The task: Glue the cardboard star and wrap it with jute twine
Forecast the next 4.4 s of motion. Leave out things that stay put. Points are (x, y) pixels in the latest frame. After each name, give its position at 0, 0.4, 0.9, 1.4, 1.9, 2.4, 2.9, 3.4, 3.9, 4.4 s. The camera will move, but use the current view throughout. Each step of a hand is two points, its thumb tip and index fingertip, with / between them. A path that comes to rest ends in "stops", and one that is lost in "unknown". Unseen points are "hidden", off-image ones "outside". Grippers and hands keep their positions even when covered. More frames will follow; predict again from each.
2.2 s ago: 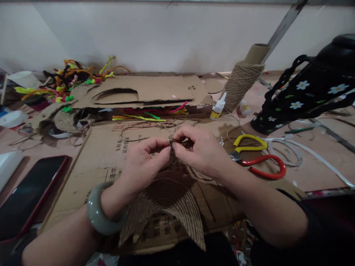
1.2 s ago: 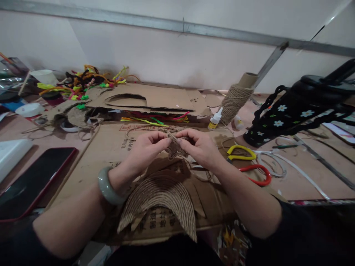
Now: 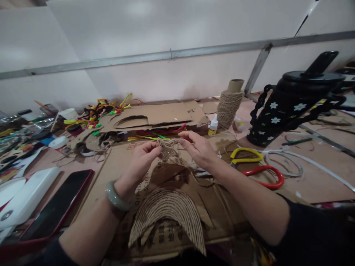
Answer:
jute twine-wrapped cardboard star: (169, 150) (172, 152) (175, 145) (174, 148) (171, 153) (170, 154) (172, 163) stops
left hand: (165, 148)/(164, 152) (167, 151)/(167, 155) (165, 144)/(166, 148) (168, 150)/(170, 153) (169, 149)/(168, 149) (169, 152)/(167, 152) (174, 162)/(176, 161) (174, 162)/(176, 161) (173, 162)/(176, 163) (172, 161)/(176, 160)
right hand: (179, 140)/(177, 137) (177, 145)/(176, 149) (183, 137)/(183, 142) (181, 142)/(181, 145) (177, 149)/(178, 152) (176, 151)/(175, 153) (175, 155)/(173, 157) (176, 154)/(174, 157) (175, 159)/(175, 160) (176, 157)/(177, 158)

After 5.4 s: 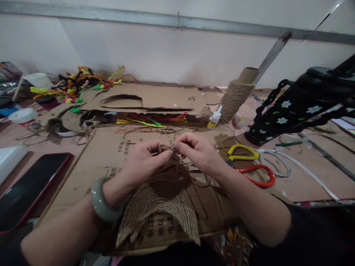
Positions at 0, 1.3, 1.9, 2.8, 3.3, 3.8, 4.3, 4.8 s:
left hand: (174, 152)/(174, 151) (171, 149)/(167, 155) (173, 150)/(170, 154) (171, 153)/(170, 160) (171, 153)/(170, 160) (172, 153)/(171, 158) (172, 154)/(171, 159) (171, 152)/(171, 156)

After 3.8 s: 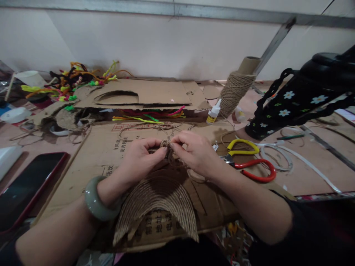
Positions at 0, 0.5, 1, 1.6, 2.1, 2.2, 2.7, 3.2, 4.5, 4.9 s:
jute twine-wrapped cardboard star: (170, 151) (169, 151) (170, 149) (168, 147) (167, 151) (167, 152) (168, 150) (166, 145) (164, 144) (163, 142)
left hand: (169, 150)/(168, 154) (168, 150)/(168, 155) (168, 149)/(168, 152) (165, 143)/(166, 147) (168, 147)/(166, 148) (168, 148)/(167, 149) (168, 146)/(166, 147) (164, 141)/(164, 143) (166, 142)/(163, 145) (162, 139)/(164, 138)
right hand: (173, 144)/(172, 150) (173, 146)/(171, 149) (172, 142)/(169, 146) (174, 138)/(173, 145) (170, 140)/(171, 151) (169, 142)/(170, 150) (172, 138)/(172, 149) (169, 139)/(171, 150) (169, 141)/(168, 139) (171, 146)/(169, 147)

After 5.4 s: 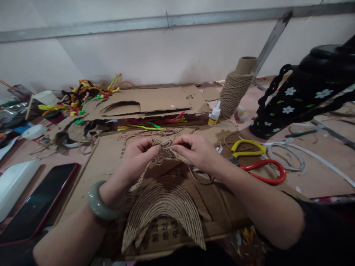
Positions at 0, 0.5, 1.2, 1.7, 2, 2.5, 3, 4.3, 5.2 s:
jute twine-wrapped cardboard star: (166, 149) (165, 150) (172, 150) (166, 155) (163, 157) stops
left hand: (162, 147)/(161, 151) (164, 149)/(163, 152) (153, 154)/(152, 139) outside/(1, 180) outside/(16, 180) outside/(23, 177) outside/(17, 178) outside/(12, 178) outside/(12, 177)
right hand: (173, 147)/(172, 150) (168, 152)/(171, 154) (170, 147)/(176, 152) (116, 163)/(117, 159) (43, 221)/(48, 176) (44, 215)/(62, 172) (50, 210)/(68, 169) (54, 193)/(50, 189) (55, 198)/(45, 199)

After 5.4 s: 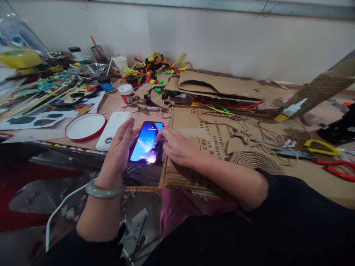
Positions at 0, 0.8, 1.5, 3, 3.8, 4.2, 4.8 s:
left hand: (130, 126)/(133, 118) (130, 126)/(133, 118) (130, 127)/(133, 118) (129, 128)/(132, 119) (123, 130)/(128, 118) stops
right hand: (167, 144)/(157, 143) (165, 144)/(155, 143) (155, 149)/(147, 148) (260, 151)/(258, 145) (166, 151)/(153, 149) (165, 150)/(153, 148) (168, 146)/(156, 144)

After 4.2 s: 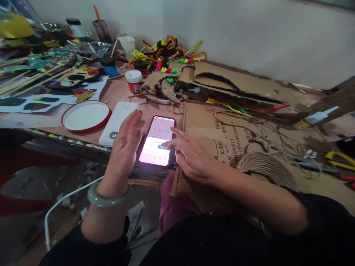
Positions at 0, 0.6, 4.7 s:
right hand: (180, 152)/(165, 148) (183, 148)/(169, 145) (184, 129)/(176, 128)

